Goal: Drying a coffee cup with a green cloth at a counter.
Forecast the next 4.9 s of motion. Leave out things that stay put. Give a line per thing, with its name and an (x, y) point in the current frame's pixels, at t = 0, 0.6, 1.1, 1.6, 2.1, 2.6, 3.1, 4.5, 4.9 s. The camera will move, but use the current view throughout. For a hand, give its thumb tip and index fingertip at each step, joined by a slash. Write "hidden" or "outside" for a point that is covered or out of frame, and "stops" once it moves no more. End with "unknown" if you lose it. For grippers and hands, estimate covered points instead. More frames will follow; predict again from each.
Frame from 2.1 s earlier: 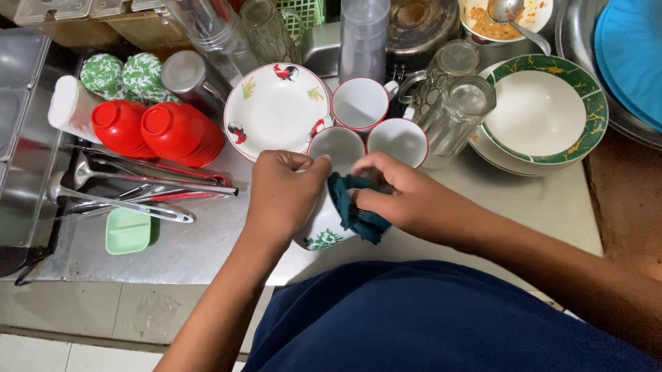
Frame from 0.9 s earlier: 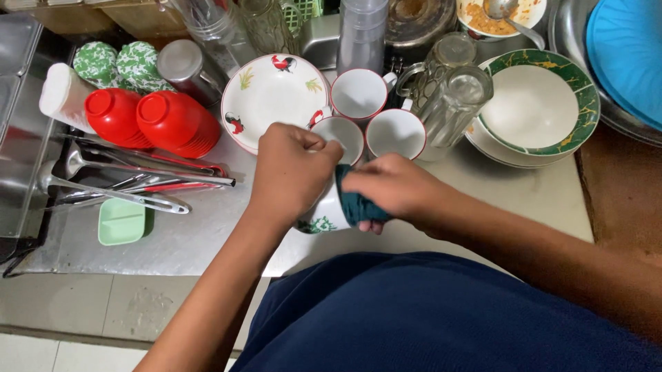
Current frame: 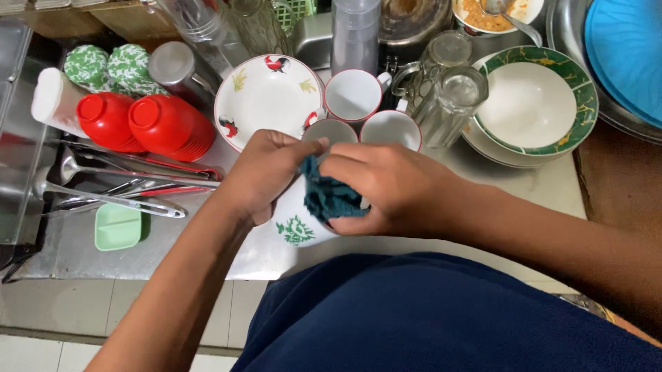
white coffee cup with green pattern: (302, 215) (327, 195) (342, 158) (334, 166) (328, 147) (321, 126) (313, 104) hidden hidden
dark green cloth: (331, 194) (357, 155) (379, 117) (400, 90) (343, 122) (338, 130) (345, 126) (353, 121) (345, 138)
left hand: (324, 142)/(316, 168) (335, 123)/(331, 156) (319, 117)/(320, 146) (312, 119)/(303, 154) (255, 89)/(319, 88) (283, 87)/(322, 84) (286, 79)/(308, 86) (266, 76)/(348, 109) (292, 87)/(348, 104)
right hand: (336, 225)/(330, 187) (339, 170)/(334, 168) (386, 109)/(369, 98) (443, 40)/(411, 45) (374, 80)/(345, 74) (357, 88)/(337, 72) (372, 70)/(323, 86) (369, 79)/(346, 82) (340, 119)/(325, 94)

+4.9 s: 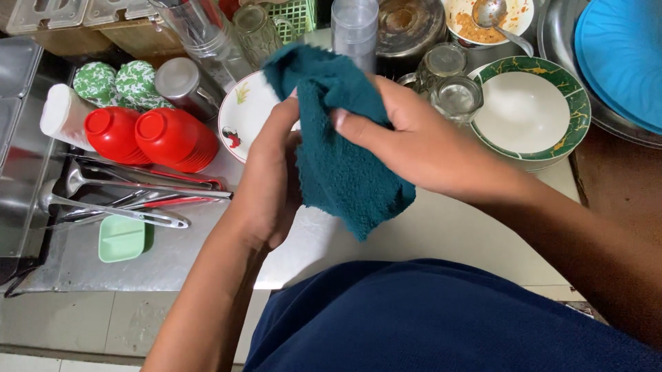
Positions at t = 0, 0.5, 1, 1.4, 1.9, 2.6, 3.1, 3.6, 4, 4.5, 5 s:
white coffee cup with green pattern: hidden (332, 182) (337, 215) (356, 206) (344, 232) (291, 155) (304, 142) (309, 155) (324, 167) (317, 162) (324, 150)
dark green cloth: (343, 139) (378, 163) (378, 163) (385, 167) (367, 169) (380, 189) (370, 148) (366, 153) (361, 156) (369, 202) (356, 226)
left hand: (293, 91)/(346, 109) (350, 147)/(353, 176) (359, 188)/(311, 210) (393, 230)/(386, 208) (365, 238)/(360, 241) (268, 123)/(306, 134) (281, 123)/(313, 115) (306, 140)/(331, 140) (326, 152)/(344, 162) (294, 121)/(324, 130) (289, 96)/(316, 122)
right hand: (338, 121)/(324, 98) (354, 112)/(337, 118) (368, 152)/(346, 135) (359, 149)/(344, 139) (369, 173)/(359, 146) (359, 144)/(336, 142) (362, 117)/(345, 93) (356, 144)/(344, 104) (336, 140)/(331, 139) (363, 100)/(327, 115) (349, 118)/(316, 133)

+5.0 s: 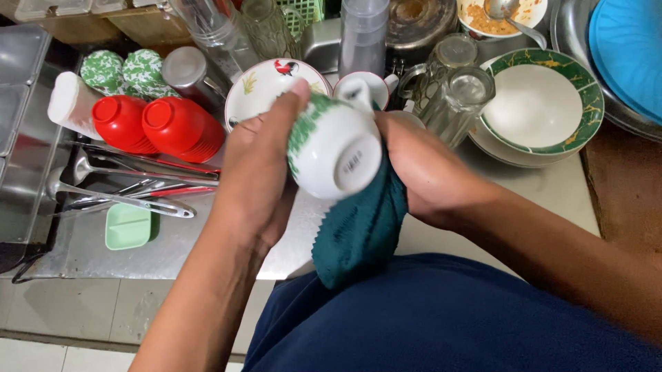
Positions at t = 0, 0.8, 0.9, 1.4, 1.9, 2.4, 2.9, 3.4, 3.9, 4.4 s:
white coffee cup with green pattern: (331, 145) (343, 107) (332, 106) (351, 112) (317, 118) (332, 118) (354, 144) (351, 125) (324, 146) (327, 145)
dark green cloth: (362, 222) (352, 219) (357, 219) (360, 218) (381, 208) (385, 198) (368, 221) (378, 220) (381, 202) (361, 176)
left hand: (297, 90)/(324, 117) (310, 60)/(336, 98) (294, 55)/(330, 84) (358, 98)/(363, 117) (338, 107)/(308, 141) (378, 128)/(343, 156) (322, 107)/(368, 122) (377, 154)/(366, 145) (355, 150)/(345, 161) (326, 155)/(337, 180)
right hand: (357, 113)/(323, 128) (386, 107)/(334, 143) (399, 111)/(336, 156) (400, 107)/(345, 137) (398, 104)/(342, 161) (401, 106)/(352, 133) (388, 127)/(338, 154) (393, 115)/(348, 150) (370, 140)/(348, 150) (344, 176)/(339, 159)

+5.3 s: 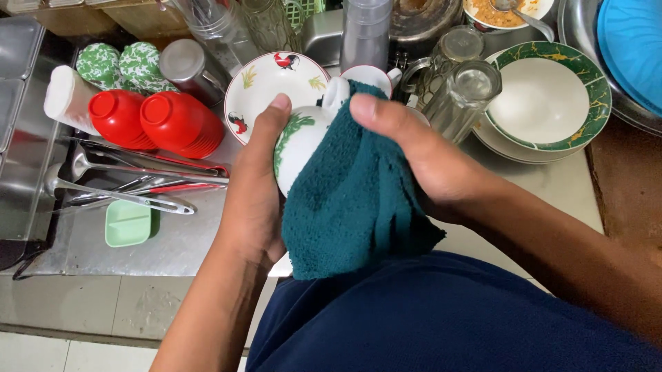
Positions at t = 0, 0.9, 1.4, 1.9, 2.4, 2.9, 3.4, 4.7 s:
white coffee cup with green pattern: (305, 145) (312, 143) (294, 154) (326, 172) (310, 159) (319, 174) (320, 160) (312, 167)
dark green cloth: (354, 191) (367, 157) (343, 173) (384, 203) (372, 170) (371, 184) (369, 169) (360, 187)
left hand: (277, 102)/(318, 106) (296, 105)/(322, 100) (272, 116)/(314, 112) (312, 134)/(345, 139) (291, 119)/(328, 125) (313, 127)/(348, 142) (307, 115)/(341, 125) (297, 122)/(335, 131)
right hand: (357, 97)/(318, 121) (361, 91)/(348, 88) (341, 157)/(326, 120) (349, 180)/(355, 137) (380, 192)/(336, 136) (360, 185)/(354, 131) (355, 163)/(367, 116) (335, 173)/(328, 117)

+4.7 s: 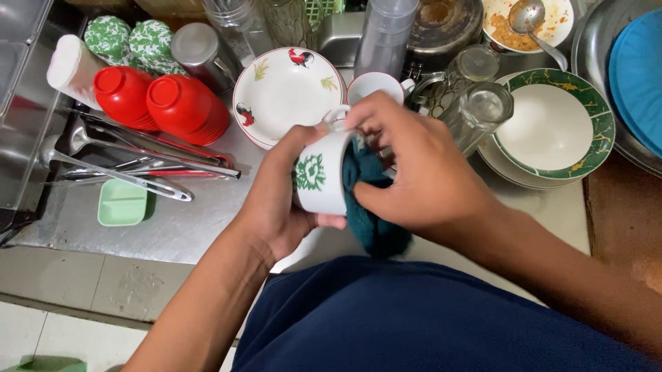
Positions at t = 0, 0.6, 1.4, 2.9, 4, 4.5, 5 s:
white coffee cup with green pattern: (325, 173) (317, 173) (326, 186) (335, 174) (325, 164) (322, 168) (336, 166)
dark green cloth: (372, 198) (362, 186) (363, 197) (387, 172) (367, 167) (363, 180) (379, 176)
left hand: (315, 126)/(350, 138) (305, 132)/(334, 142) (326, 144)/(348, 166) (341, 134)/(347, 143) (311, 122)/(338, 134) (315, 129)/(338, 144) (331, 123)/(354, 136)
right hand: (348, 182)/(348, 126) (369, 202)/(342, 162) (363, 207)/(366, 177) (378, 165)/(362, 175) (376, 141)/(378, 130) (362, 207)/(345, 151) (383, 142)/(359, 162)

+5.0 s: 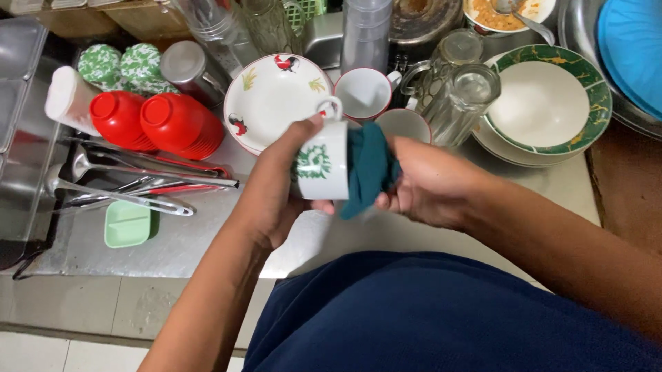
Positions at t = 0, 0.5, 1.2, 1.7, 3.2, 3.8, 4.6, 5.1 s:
white coffee cup with green pattern: (323, 161) (315, 168) (298, 160) (319, 176) (336, 187) (352, 195) (331, 162) (334, 169)
dark green cloth: (369, 168) (367, 183) (406, 109) (376, 133) (374, 147) (391, 143) (386, 127) (386, 136)
left hand: (311, 118)/(338, 130) (306, 125)/(333, 138) (274, 120)/(305, 127) (302, 133)/(334, 146) (314, 144)/(336, 137) (356, 183)/(356, 133) (278, 117)/(340, 121) (332, 162)/(332, 125)
right hand: (370, 134)/(348, 157) (353, 184)/(344, 131) (435, 115)/(393, 114) (368, 109)/(342, 106) (342, 151)/(330, 132) (363, 131)/(349, 115) (366, 101)/(345, 88) (363, 119)/(347, 102)

